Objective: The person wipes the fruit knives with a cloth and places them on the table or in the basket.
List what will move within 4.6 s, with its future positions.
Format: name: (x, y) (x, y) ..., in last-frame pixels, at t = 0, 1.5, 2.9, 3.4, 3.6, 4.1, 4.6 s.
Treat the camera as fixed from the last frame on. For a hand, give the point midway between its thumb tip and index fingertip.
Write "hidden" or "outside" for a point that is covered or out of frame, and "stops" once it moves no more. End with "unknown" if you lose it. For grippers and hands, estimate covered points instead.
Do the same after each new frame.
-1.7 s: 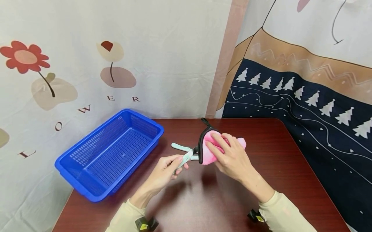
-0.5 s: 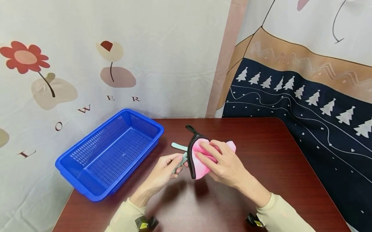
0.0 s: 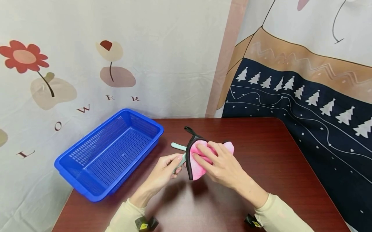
pink cloth with black trim: (202, 158) (227, 146) (239, 147) (244, 148) (247, 150) (251, 151) (255, 151)
mint-handled fruit knife: (183, 160) (178, 151) (122, 130) (118, 131) (118, 131) (122, 148) (122, 148)
left hand: (179, 162) (169, 158) (115, 132) (110, 133) (109, 133) (107, 128) (130, 119)
right hand: (193, 159) (217, 148) (231, 151) (237, 152) (240, 152) (243, 153) (249, 152)

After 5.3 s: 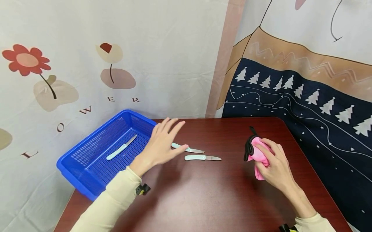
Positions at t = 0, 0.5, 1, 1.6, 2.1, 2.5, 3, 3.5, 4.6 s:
pink cloth with black trim: (256, 151) (257, 152) (255, 153) (255, 153) (253, 155) (250, 154) (234, 153) (214, 156) (223, 151)
mint-handled fruit knife: (203, 157) (203, 157) (203, 157) (204, 158) (201, 162) (198, 157) (197, 152) stops
left hand: (181, 134) (196, 155) (198, 160) (197, 161) (192, 163) (188, 157) (187, 154) stops
right hand: (251, 153) (252, 154) (251, 154) (250, 155) (248, 155) (244, 155) (227, 154) (205, 161) (214, 154)

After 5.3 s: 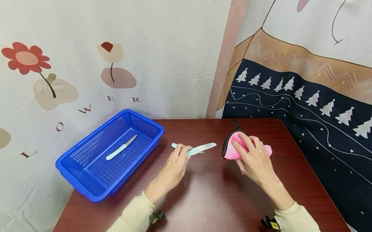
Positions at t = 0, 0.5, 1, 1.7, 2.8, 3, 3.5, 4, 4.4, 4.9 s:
pink cloth with black trim: (237, 145) (229, 145) (208, 157) (215, 153) (236, 144) (237, 144) (218, 149) (207, 156) (210, 155) (218, 150)
right hand: (230, 148) (220, 149) (200, 158) (205, 156) (228, 147) (229, 146) (209, 152) (198, 158) (201, 156) (209, 153)

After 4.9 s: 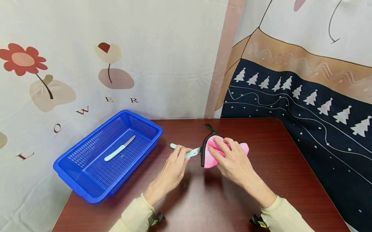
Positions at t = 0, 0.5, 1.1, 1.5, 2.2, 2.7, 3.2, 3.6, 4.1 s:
pink cloth with black trim: (217, 150) (230, 145) (230, 144) (208, 154) (210, 153) (217, 149) (232, 142) (229, 142) (208, 152)
right hand: (207, 153) (222, 148) (221, 147) (200, 156) (201, 155) (208, 152) (223, 145) (220, 145) (200, 155)

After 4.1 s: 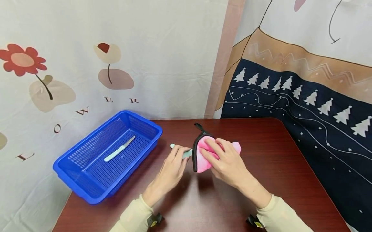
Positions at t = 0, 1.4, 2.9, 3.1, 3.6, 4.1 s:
pink cloth with black trim: (208, 153) (221, 147) (206, 157) (207, 155) (216, 149) (228, 144)
right hand: (200, 155) (212, 150) (197, 157) (198, 155) (206, 152) (219, 147)

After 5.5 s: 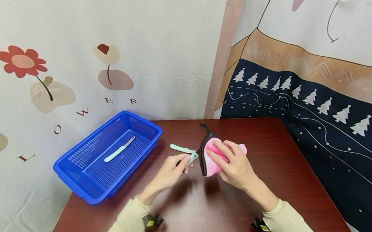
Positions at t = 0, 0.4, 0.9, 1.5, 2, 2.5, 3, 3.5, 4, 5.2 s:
pink cloth with black trim: (215, 155) (208, 161) (215, 153) (227, 145) (224, 148) (206, 164) (210, 159) (217, 151) (228, 142) (209, 159)
mint-handled fruit knife: (194, 157) (190, 163) (194, 159) (195, 159) (194, 160) (189, 164) (192, 161) (194, 159) (193, 158) (191, 161)
right hand: (206, 157) (199, 162) (206, 155) (217, 148) (213, 150) (197, 165) (202, 159) (208, 153) (218, 146) (201, 160)

